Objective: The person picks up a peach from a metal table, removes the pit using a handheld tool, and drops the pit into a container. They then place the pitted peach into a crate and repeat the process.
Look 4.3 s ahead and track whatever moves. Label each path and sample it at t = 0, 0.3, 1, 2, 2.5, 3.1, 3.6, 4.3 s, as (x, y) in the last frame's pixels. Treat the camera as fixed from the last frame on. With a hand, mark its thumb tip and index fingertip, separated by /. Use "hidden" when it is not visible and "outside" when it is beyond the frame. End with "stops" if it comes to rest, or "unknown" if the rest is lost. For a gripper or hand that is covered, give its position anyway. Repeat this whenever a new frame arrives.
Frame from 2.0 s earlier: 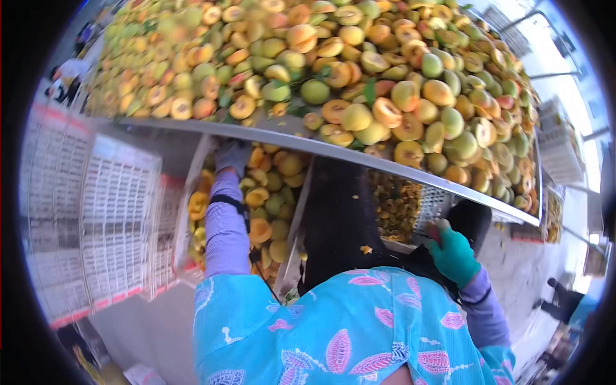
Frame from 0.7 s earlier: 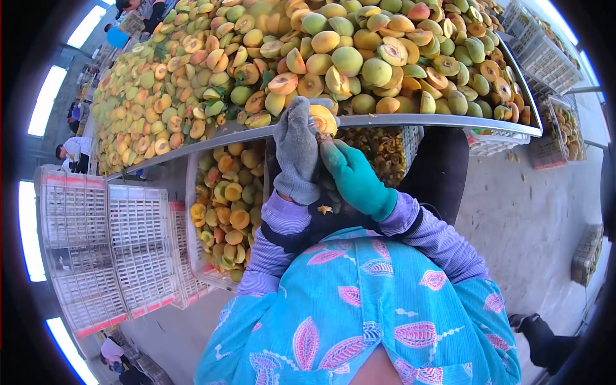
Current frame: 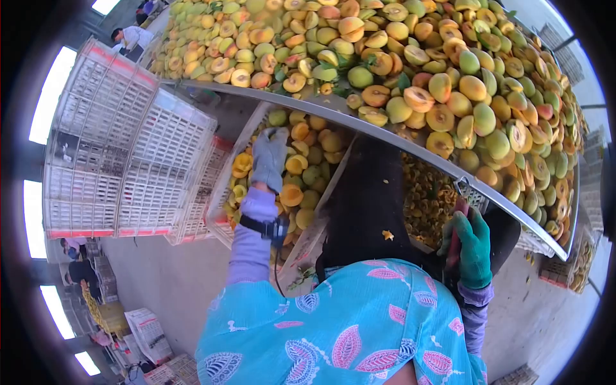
red-handled pitting tool with metal loop: (460, 210) (453, 195) (453, 187) (475, 150) (460, 162) (462, 196) (487, 226) (462, 226)
orange peach half: (375, 95) (375, 95) (417, 98) (435, 120) (442, 129) (450, 151) (446, 172) (321, 128)
left hand: (284, 128)/(282, 127) (295, 110)/(291, 109) (422, 94)/(406, 80) (448, 136)/(458, 114) (462, 115)/(468, 124) (482, 136)/(482, 155) (466, 188)/(470, 179) (330, 140)/(328, 128)
right hand: (459, 213)/(455, 216) (448, 197)/(446, 198) (447, 197)/(448, 196) (469, 155)/(463, 156) (456, 169)/(462, 170) (468, 191)/(446, 203) (478, 227)/(486, 228) (455, 225)/(459, 223)

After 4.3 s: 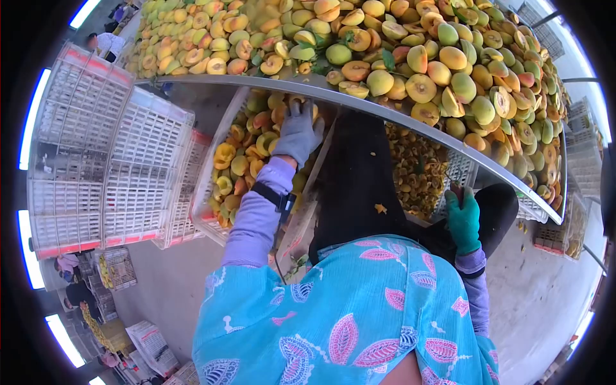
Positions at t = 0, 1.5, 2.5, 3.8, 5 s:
red-handled pitting tool with metal loop: (456, 193) (451, 144) (459, 166) (457, 190) (451, 179)
pale yellow peach half: (380, 83) (435, 123) (448, 125) (388, 137) hidden
left hand: (312, 119)/(310, 107) (457, 119)/(452, 108) (462, 106)/(462, 119) (401, 139)/(403, 121) (365, 59)/(347, 62)
right hand: (449, 192)/(452, 191) (448, 147)/(451, 150) (467, 154)/(447, 172) (452, 193)/(461, 191) (444, 183)/(452, 177)

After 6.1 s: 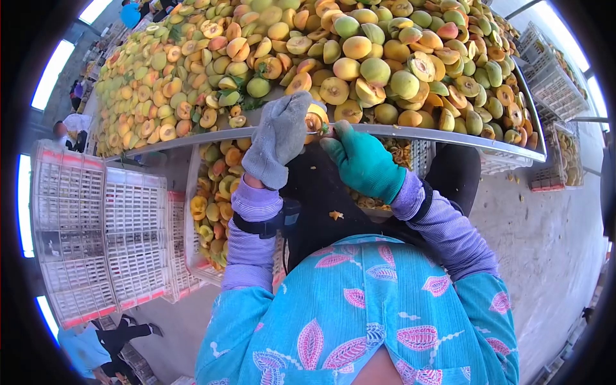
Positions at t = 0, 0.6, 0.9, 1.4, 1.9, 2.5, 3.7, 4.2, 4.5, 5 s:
red-handled pitting tool with metal loop: (328, 134) (330, 143) (343, 141) (354, 137) (356, 138) (357, 136) (375, 177) (364, 164) (364, 155) (336, 119)
yellow peach half: (314, 121) (325, 123) (338, 119) (346, 119) (350, 117) (357, 115) (210, 178) hidden hidden hidden
orange-yellow peach half: (299, 85) (299, 85) (299, 85) (299, 85) (299, 85) (299, 85) (299, 85) (299, 85) (307, 77) (325, 108)
left hand: (308, 116)/(309, 103) (303, 103)/(324, 106) (314, 96)/(340, 99) (330, 88)/(355, 100) (336, 87)/(361, 106) (351, 88)/(366, 104) (218, 179)/(209, 171) (207, 149)/(202, 153) (312, 80)/(299, 68) (335, 110)/(327, 93)
right hand: (323, 146)/(334, 137) (327, 149)/(328, 152) (336, 151)/(343, 148) (346, 147)/(357, 142) (356, 141)/(348, 156) (360, 132)/(344, 153) (374, 181)/(380, 184) (355, 170)/(365, 175) (358, 160)/(368, 163) (332, 128)/(345, 126)

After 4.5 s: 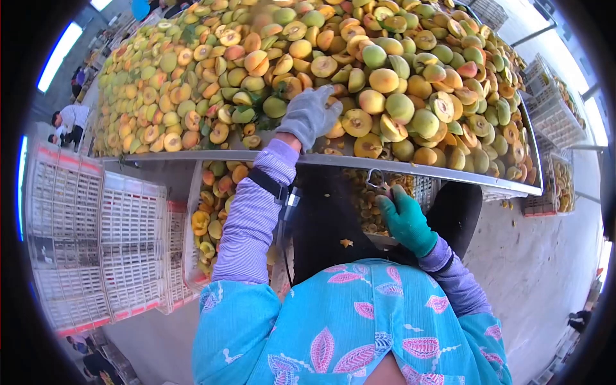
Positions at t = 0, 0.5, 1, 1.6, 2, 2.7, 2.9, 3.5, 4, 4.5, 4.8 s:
red-handled pitting tool with metal loop: (384, 193) (366, 159) (372, 170) (381, 194) (415, 203) (414, 208) (404, 208) (387, 204) (404, 200) (377, 158) (374, 162)
orange-yellow peach half: (330, 104) (356, 146) (368, 149) (375, 157) (386, 180) (210, 208) hidden hidden hidden hidden hidden
yellow peach half: (356, 122) (356, 122) (356, 122) (356, 122) (356, 122) (356, 122) (356, 122) (356, 122) (356, 122) (359, 138) (360, 146)
left hand: (336, 110)/(324, 94) (366, 151)/(360, 132) (378, 152)/(365, 136) (366, 134)/(380, 142) (388, 174)/(391, 163) (220, 206)/(213, 200) (222, 200)/(210, 194) (235, 207)/(219, 191) (348, 109)/(339, 98) (378, 145)/(365, 121) (374, 140)/(359, 128)
right hand: (379, 198)/(386, 200) (362, 169)/(373, 166) (366, 179)/(375, 177) (391, 178)/(375, 204) (409, 209)/(416, 208) (406, 212)/(407, 211) (400, 213)/(400, 210) (383, 212)/(385, 215) (399, 208)/(405, 205) (373, 166)/(384, 164) (370, 172)/(380, 170)

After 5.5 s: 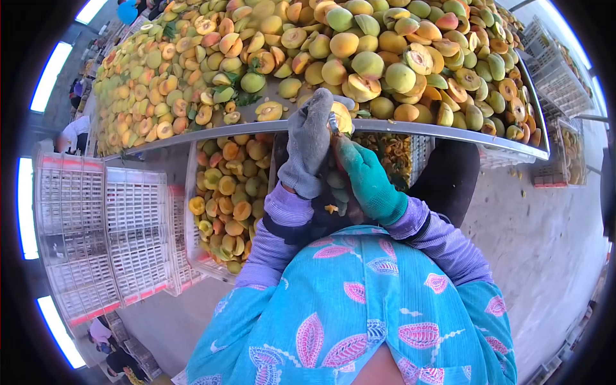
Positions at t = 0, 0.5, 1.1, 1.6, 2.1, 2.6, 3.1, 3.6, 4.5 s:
red-handled pitting tool with metal loop: (338, 144) (394, 168) (390, 164) (363, 169) (411, 153) (339, 116) (329, 130) (338, 149) (391, 164)
yellow peach half: (339, 117) (362, 123) (331, 187) hidden hidden hidden hidden hidden hidden
yellow peach half: (334, 71) (334, 71) hidden hidden (335, 62) (326, 100) (327, 110) (340, 118) (208, 223)
left hand: (320, 91)/(345, 104) (349, 101)/(376, 111) (316, 189)/(322, 173) (256, 262)/(245, 256) (337, 57)/(324, 66) (335, 94)/(327, 85) (309, 86)/(331, 95) (321, 91)/(348, 108) (215, 225)/(208, 217)
right hand: (341, 139)/(333, 166) (410, 156)/(394, 184) (383, 165)/(389, 164) (356, 175)/(364, 172) (400, 158)/(408, 158) (332, 125)/(345, 127) (330, 128)/(321, 155) (339, 134)/(329, 162) (384, 167)/(384, 170)

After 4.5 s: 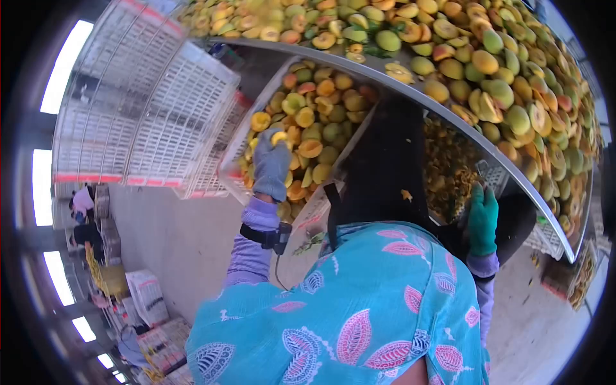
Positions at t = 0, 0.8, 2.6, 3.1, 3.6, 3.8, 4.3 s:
red-handled pitting tool with metal loop: (480, 185) (514, 168) (491, 187) (475, 183) (457, 172) (480, 180) (501, 169)
yellow peach half: (484, 106) (491, 111) (457, 139) (413, 156) hidden hidden hidden
left hand: (287, 145)/(282, 135) (501, 116)/(493, 97) (476, 134)/(478, 140) (419, 153)/(422, 142) (255, 163)/(244, 158) (292, 81)/(284, 84) (399, 47)/(400, 32)
right hand: (475, 183)/(471, 186) (508, 167)/(508, 175) (484, 189)/(486, 191) (467, 180)/(473, 180) (452, 173)/(455, 175) (475, 183)/(473, 191) (496, 172)/(497, 177)

